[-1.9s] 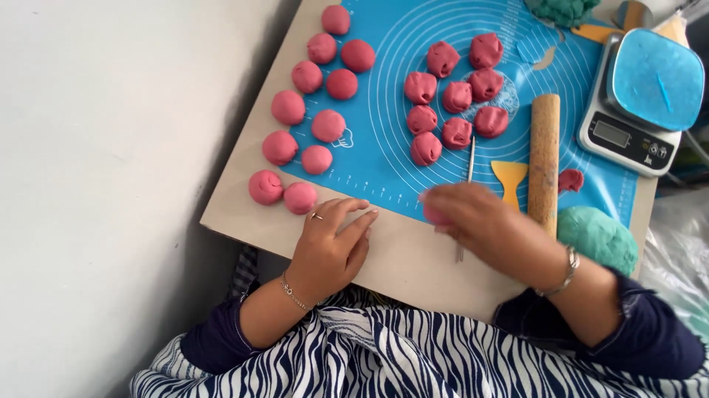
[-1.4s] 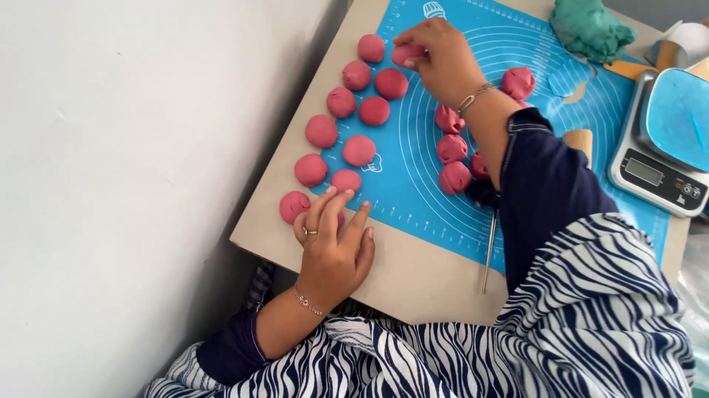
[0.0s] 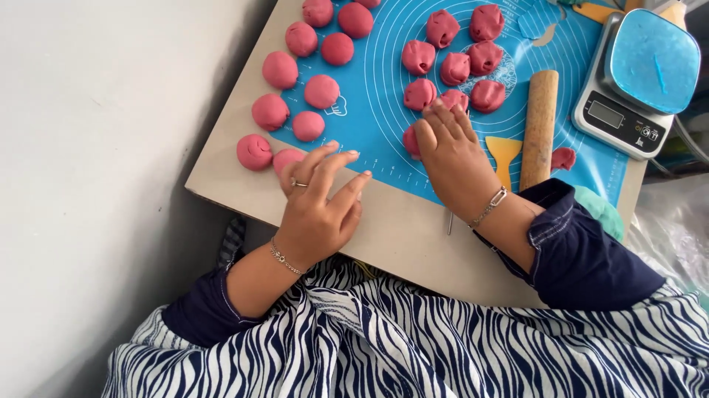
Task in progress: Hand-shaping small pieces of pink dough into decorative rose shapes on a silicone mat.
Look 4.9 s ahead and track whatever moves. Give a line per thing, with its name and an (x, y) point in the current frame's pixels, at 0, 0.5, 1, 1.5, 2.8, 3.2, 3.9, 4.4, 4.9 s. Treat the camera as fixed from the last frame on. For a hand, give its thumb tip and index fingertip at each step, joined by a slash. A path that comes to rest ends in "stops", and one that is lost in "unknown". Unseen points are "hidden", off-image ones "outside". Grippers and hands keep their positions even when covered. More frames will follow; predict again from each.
creased pink dough piece: (418, 140) (468, 185) (464, 197) (462, 187) (452, 158) (453, 168) (462, 181) (465, 199) (466, 202)
left hand: (353, 189)/(369, 176) (480, 183)/(482, 167) (454, 203)/(461, 206) (463, 181)/(469, 182) (458, 146)/(465, 158) (458, 175)/(459, 180) (472, 194)/(469, 187) (481, 207)/(477, 163) (480, 228)/(482, 180)
right hand: (418, 149)/(417, 126) (452, 201)/(479, 172) (437, 227)/(470, 162) (447, 206)/(465, 163) (468, 190)/(484, 153) (422, 230)/(473, 164) (453, 198)/(465, 170) (432, 216)/(460, 173) (453, 214)/(457, 204)

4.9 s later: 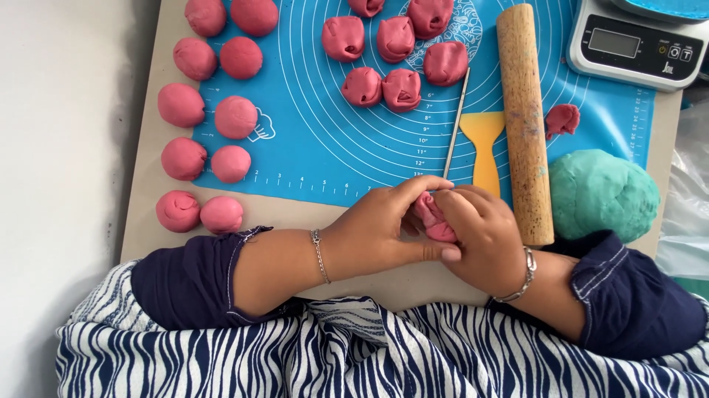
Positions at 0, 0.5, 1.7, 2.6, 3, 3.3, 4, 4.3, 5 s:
creased pink dough piece: (436, 218) (416, 185) (431, 205) (424, 188) (405, 172) (404, 170) (405, 174) (403, 175) (395, 172)
left hand: (454, 256)/(453, 183) (421, 191)/(434, 161) (443, 222)/(450, 165) (444, 222)/(442, 168) (410, 164)/(430, 155) (409, 157)/(428, 166) (410, 171)/(428, 150) (400, 151)/(423, 166) (410, 165)/(426, 168)
right hand: (430, 227)/(434, 209) (411, 227)/(426, 167) (434, 204)/(425, 195) (431, 214)/(442, 220) (411, 215)/(410, 209) (425, 200)/(419, 186) (427, 200)/(439, 154) (426, 208)/(428, 167) (426, 203)/(424, 173)

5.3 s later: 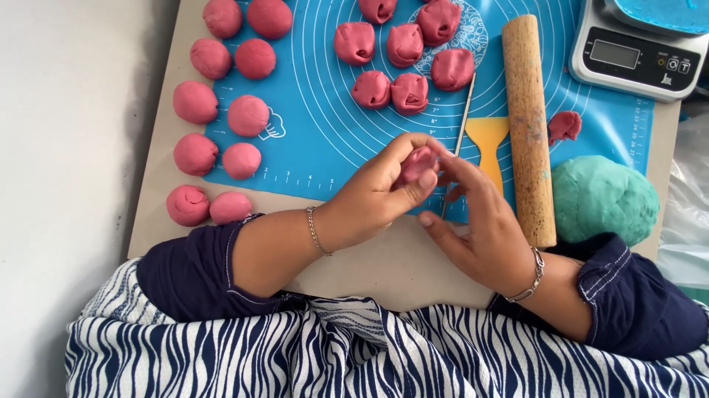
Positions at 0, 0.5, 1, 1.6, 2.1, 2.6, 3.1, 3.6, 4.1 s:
creased pink dough piece: (418, 166) (444, 197) (457, 211) (423, 182) (394, 154) (409, 162) (415, 162) (419, 175) (411, 181)
left hand: (434, 171)/(443, 149) (447, 217)/(455, 181) (456, 224)/(451, 214) (445, 198)/(441, 173) (403, 142)/(416, 149) (438, 178)/(436, 143) (439, 174)/(451, 142) (415, 193)/(447, 155) (445, 191)/(438, 175)
right hand: (428, 213)/(447, 159) (428, 213)/(438, 159) (468, 204)/(461, 203) (419, 224)/(446, 161) (423, 223)/(445, 159) (425, 220)/(449, 158) (445, 214)/(458, 177) (452, 203)/(453, 192) (451, 200)/(446, 192)

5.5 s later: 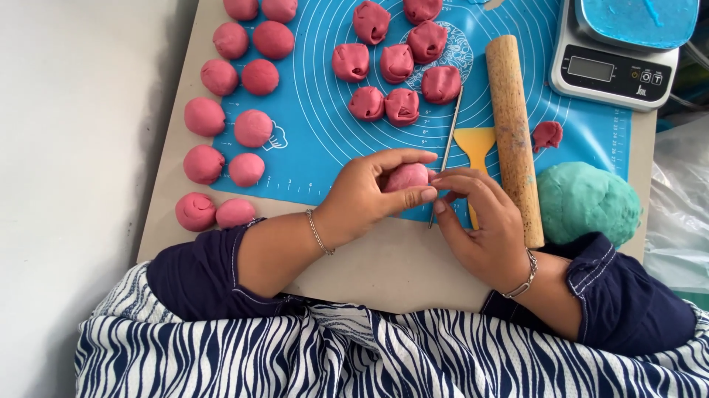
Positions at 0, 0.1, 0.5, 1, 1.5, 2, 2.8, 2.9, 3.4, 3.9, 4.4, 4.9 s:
creased pink dough piece: (407, 179) (395, 176) (390, 182) (427, 202) (440, 226) (445, 237) (424, 230) (425, 238) (447, 224) (426, 218) (411, 200) (413, 182)
left hand: (433, 190)/(433, 155) (430, 186)/(423, 165) (415, 155)/(412, 187) (413, 184)/(443, 176) (441, 224)/(447, 229) (450, 258)/(434, 247) (419, 228)/(423, 235) (433, 233)/(432, 240) (444, 232)/(450, 228) (442, 233)/(460, 191) (424, 178)/(420, 203) (424, 181)/(437, 161)
right hand: (438, 196)/(434, 183) (441, 197)/(437, 181) (436, 198)/(432, 185) (404, 232)/(436, 148) (396, 244)/(427, 159) (427, 252)/(420, 197) (394, 247)/(424, 179) (397, 250)/(416, 184) (444, 220)/(430, 196) (449, 264)/(411, 184) (426, 234)/(427, 164) (427, 225)/(426, 163)

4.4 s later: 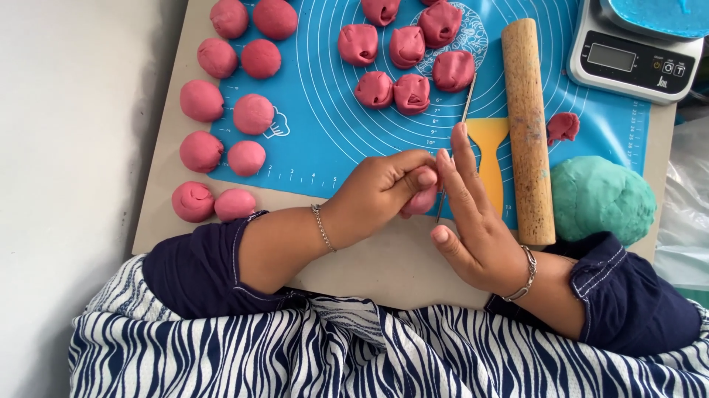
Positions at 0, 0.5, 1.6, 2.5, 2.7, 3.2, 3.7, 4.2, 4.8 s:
creased pink dough piece: (420, 193) (422, 174) (450, 216) (442, 204) (430, 186) (443, 223) (442, 223) (431, 203) (440, 230)
left hand: (435, 171)/(430, 196) (434, 173)/(447, 152) (454, 225)/(437, 222) (452, 230)/(469, 182) (430, 197)/(451, 169) (446, 220)/(441, 223) (460, 268)/(444, 229) (431, 214)/(438, 208) (451, 230)/(442, 229)
right hand: (435, 229)/(439, 156) (436, 219)/(437, 154) (424, 220)/(434, 161) (405, 233)/(459, 159) (403, 242)/(455, 161) (411, 239)/(437, 171) (431, 223)/(438, 178) (418, 218)/(435, 165) (411, 235)/(433, 167)

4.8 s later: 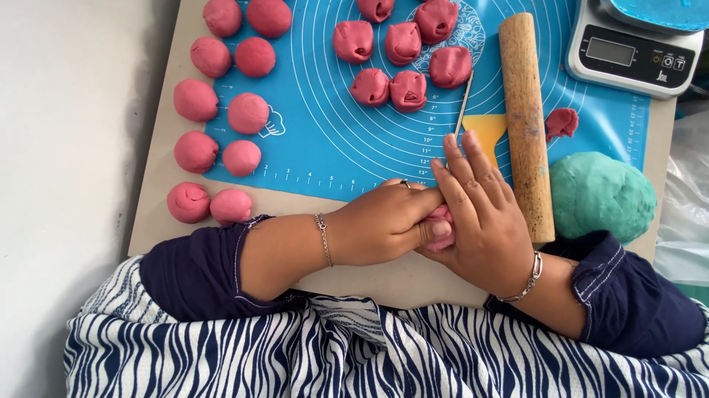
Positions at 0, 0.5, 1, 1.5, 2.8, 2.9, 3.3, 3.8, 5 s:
creased pink dough piece: (439, 228) (449, 234) (479, 227) (449, 215) (440, 195) (437, 199) (422, 191) (442, 237) (433, 202)
left hand: (449, 228)/(440, 227) (457, 251)/(442, 235) (428, 171)/(415, 210) (421, 144)/(417, 179) (451, 224)/(456, 153) (449, 222)/(456, 164) (422, 195)/(443, 186) (445, 230)/(437, 238) (451, 219)/(447, 147)
right hand: (409, 232)/(431, 163) (441, 235)/(430, 188) (432, 209)/(445, 203) (423, 239)/(440, 193) (446, 200)/(446, 161) (455, 189)/(438, 175) (411, 221)/(424, 176) (413, 245)/(413, 176) (416, 213)/(431, 178)

